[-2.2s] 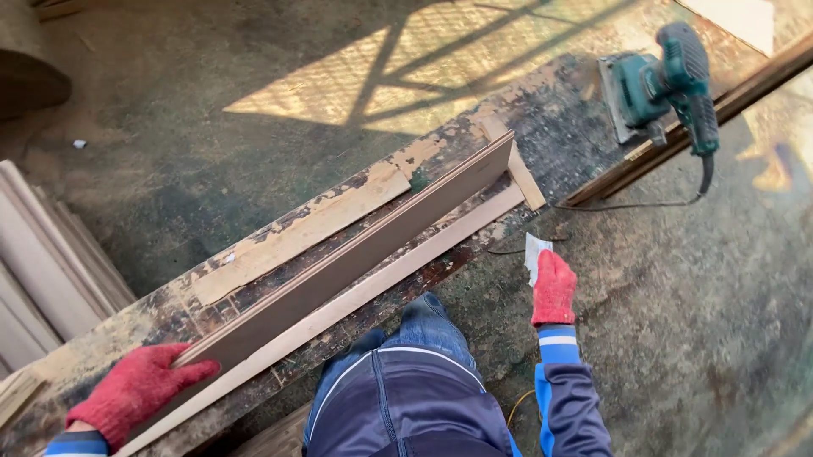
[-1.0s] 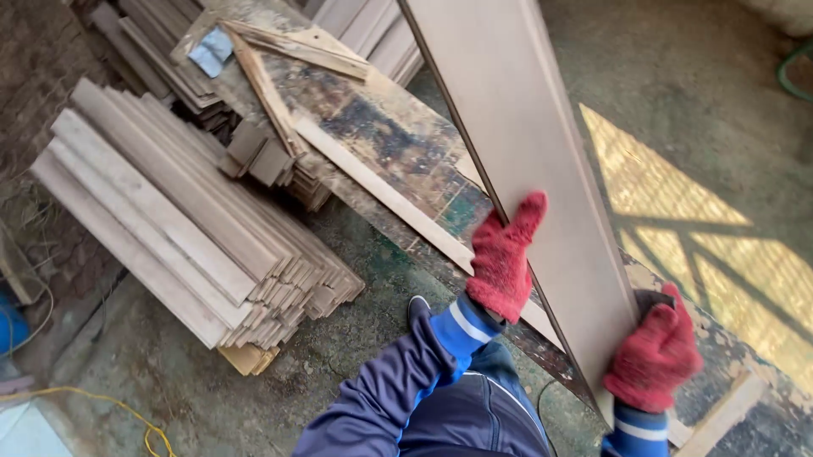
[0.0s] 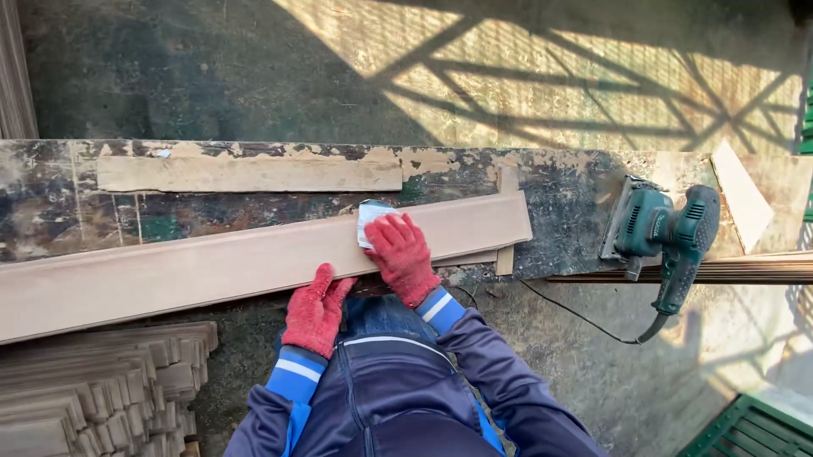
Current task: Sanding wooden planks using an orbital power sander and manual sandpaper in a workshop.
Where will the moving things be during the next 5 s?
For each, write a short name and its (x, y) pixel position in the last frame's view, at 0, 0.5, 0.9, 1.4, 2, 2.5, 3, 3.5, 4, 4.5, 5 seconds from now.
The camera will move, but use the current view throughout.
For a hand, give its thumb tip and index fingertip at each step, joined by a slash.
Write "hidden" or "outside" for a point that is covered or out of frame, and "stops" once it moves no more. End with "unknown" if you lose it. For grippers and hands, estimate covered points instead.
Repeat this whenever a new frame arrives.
long pale wooden plank: (254, 260) (264, 259) (197, 278) (22, 316) (21, 311) (4, 311) outside (9, 321) (23, 311) (90, 282) (160, 268)
folded piece of sandpaper: (373, 223) (385, 226) (246, 269) outside outside outside (4, 322) outside (4, 333) outside (81, 316)
left hand: (326, 261)/(328, 269) (209, 294)/(215, 301) outside outside outside outside outside outside outside outside outside
right hand: (361, 250)/(364, 224) (389, 252)/(371, 230) (260, 299)/(235, 275) outside outside outside (45, 354)/outside outside (14, 356)/outside (32, 354)/outside (97, 340)/(57, 322)

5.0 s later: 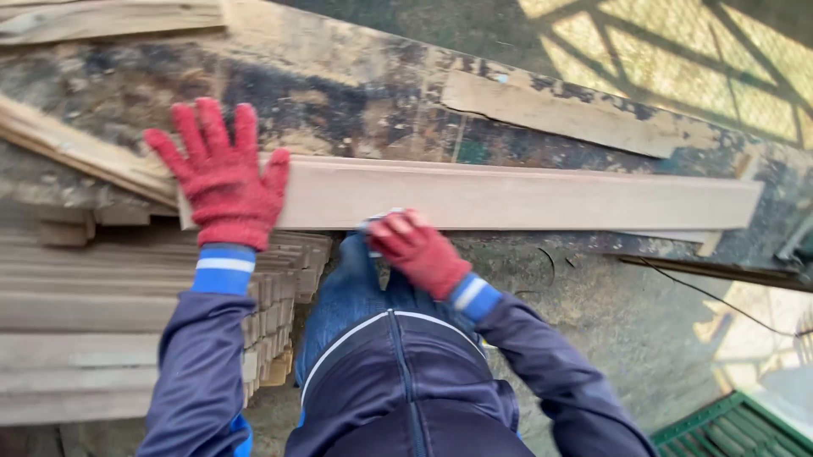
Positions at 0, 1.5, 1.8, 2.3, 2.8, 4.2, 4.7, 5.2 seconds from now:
long pale wooden plank: (483, 198) (461, 210) (430, 213) (452, 203) (491, 203) (510, 196) (515, 204) (529, 203)
folded piece of sandpaper: (385, 226) (228, 191) (254, 175) (347, 153) (311, 170) (600, 214) (566, 221) (512, 229)
left hand: (288, 146)/(247, 101) (310, 229)/(281, 217) (299, 223)/(266, 203) (323, 218)/(277, 204) (327, 217)/(286, 203) (405, 176)/(377, 133) stops
right hand: (390, 250)/(373, 229) (244, 221)/(225, 200) (253, 206)/(248, 189) (344, 181)/(346, 173) (312, 202)/(309, 173) (566, 227)/(574, 213) (531, 232)/(546, 221) (499, 245)/(493, 227)

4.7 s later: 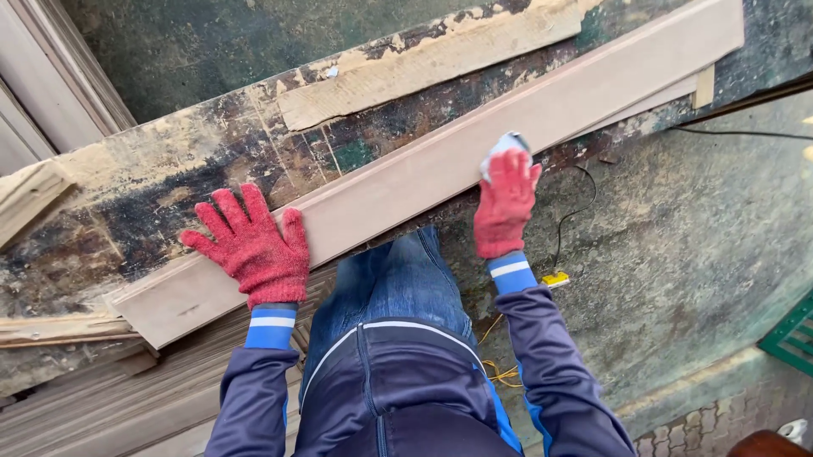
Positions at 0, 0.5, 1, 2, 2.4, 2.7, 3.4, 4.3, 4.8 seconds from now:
long pale wooden plank: (426, 175) (439, 166) (433, 174) (491, 147) (496, 141) (493, 143) (472, 150) (417, 181) (411, 187)
folded piece of sandpaper: (506, 155) (445, 197) (411, 218) (629, 111) (685, 79) (687, 82) (668, 18) (558, 73) (483, 111)
left hand: (296, 213)/(249, 185) (296, 213)/(250, 186) (305, 219)/(259, 189) (486, 111)/(448, 77) (486, 109)/(451, 76) (485, 111)/(451, 77) (487, 129)/(436, 107) (485, 150)/(457, 138) (476, 177)/(461, 161)
right hand: (476, 184)/(484, 166) (440, 218)/(425, 204) (433, 233)/(409, 223) (640, 123)/(633, 102) (681, 99)/(677, 77) (678, 105)/(673, 83) (659, 51)/(654, 34) (556, 106)/(545, 94) (495, 134)/(492, 124)

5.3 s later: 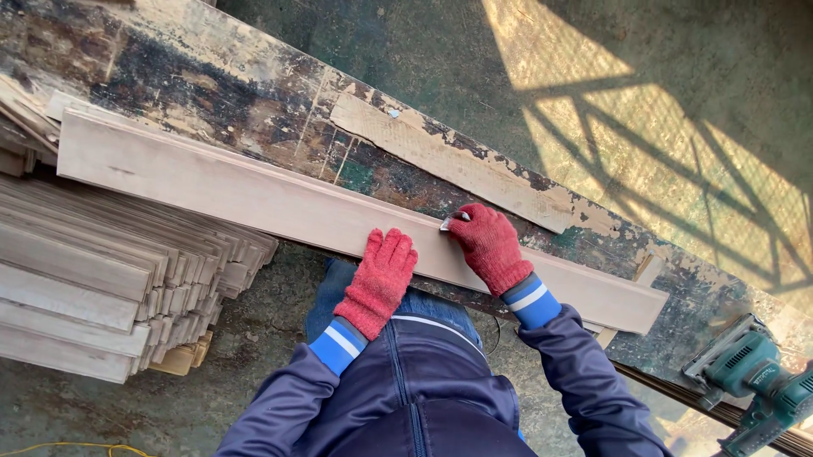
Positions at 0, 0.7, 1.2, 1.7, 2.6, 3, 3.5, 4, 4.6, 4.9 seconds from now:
long pale wooden plank: (362, 226) (346, 219) (345, 222) (355, 227) (390, 232) (343, 223) (354, 225) (376, 229) (423, 243) (425, 246)
folded piece of sandpaper: (451, 223) (398, 205) (336, 189) (239, 158) (123, 112) (297, 181) (575, 261) (526, 247) (574, 263) (582, 268)
left hand: (410, 267)/(415, 252) (409, 264)/(413, 249) (408, 262)/(407, 253) (405, 277)/(398, 277) (405, 280)/(406, 267) (412, 263)/(413, 253) (445, 280)/(415, 240) stops
right hand: (456, 232)/(450, 224) (403, 219)/(390, 205) (337, 196)/(339, 194) (247, 162)/(253, 163) (140, 115)/(144, 116) (302, 190)/(302, 183) (569, 266)/(569, 264) (524, 252)/(526, 253) (575, 266)/(572, 265) (580, 271)/(584, 271)

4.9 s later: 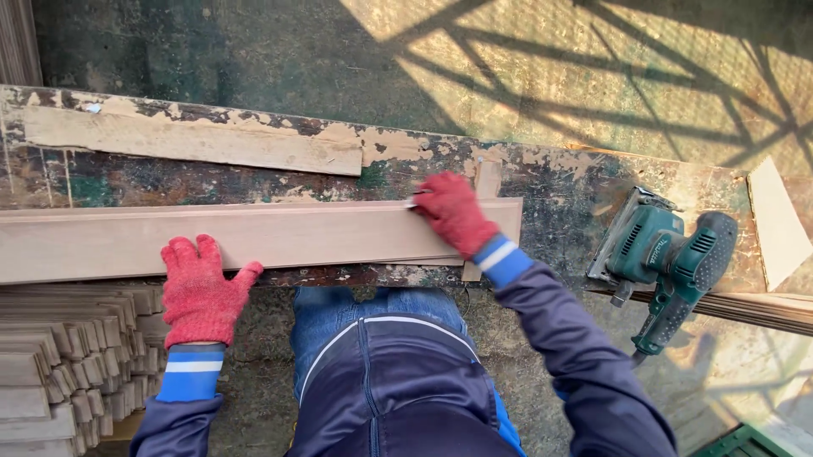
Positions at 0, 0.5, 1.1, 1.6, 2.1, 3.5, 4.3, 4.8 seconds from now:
long pale wooden plank: (216, 237) (206, 238) (216, 239) (239, 239) (278, 234) (231, 238) (210, 241) (221, 239)
folded piece of sandpaper: (414, 202) (458, 197) (432, 201) (537, 231) (524, 223) (495, 179) (525, 203) (462, 242)
left hand: (259, 262)/(204, 239) (253, 264)/(201, 240) (251, 266)/(201, 240) (283, 239)/(238, 212) (400, 227)/(383, 182) (376, 241)/(330, 189) (330, 260)/(246, 225) (292, 238)/(219, 196)
right hand: (412, 205)/(418, 204) (457, 204)/(457, 199) (445, 204)/(438, 198) (538, 222)/(541, 217) (511, 223)/(516, 226) (494, 189)/(494, 181) (529, 210)/(520, 209) (454, 258)/(456, 251)

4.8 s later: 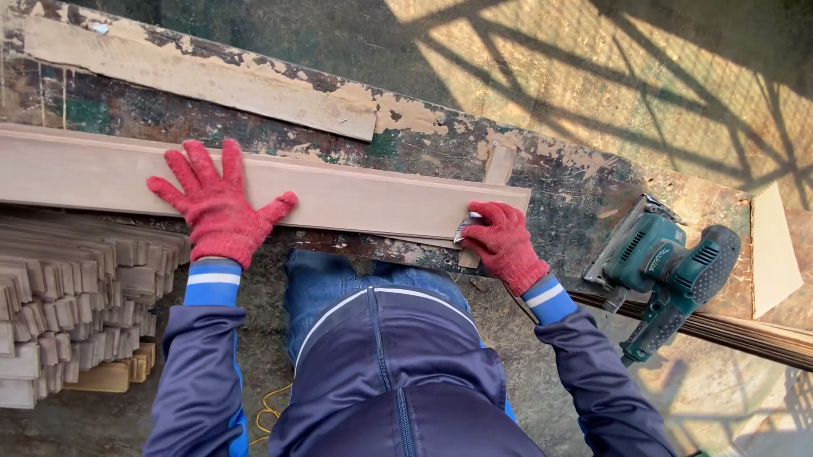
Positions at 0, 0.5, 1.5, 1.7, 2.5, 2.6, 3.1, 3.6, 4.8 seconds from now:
long pale wooden plank: (222, 185) (217, 180) (238, 184) (240, 186) (245, 187) (245, 185) (247, 188) (248, 187) (193, 170)
folded piece of sandpaper: (467, 227) (429, 239) (423, 242) (447, 242) (442, 243) (495, 248) (448, 242) (482, 243) (392, 228)
left hand: (297, 195)/(226, 141) (296, 197)/(231, 142) (296, 205)/(229, 137) (295, 207)/(230, 136) (295, 211)/(230, 136) (295, 211)/(231, 136) (295, 211)/(229, 137) (293, 210)/(227, 136) (127, 190)/(125, 148)
right hand: (456, 241)/(459, 235) (419, 242)/(422, 239) (427, 249)/(422, 238) (445, 251)/(445, 238) (451, 251)/(446, 240) (498, 254)/(494, 244) (455, 252)/(450, 238) (487, 253)/(484, 241) (386, 238)/(387, 235)

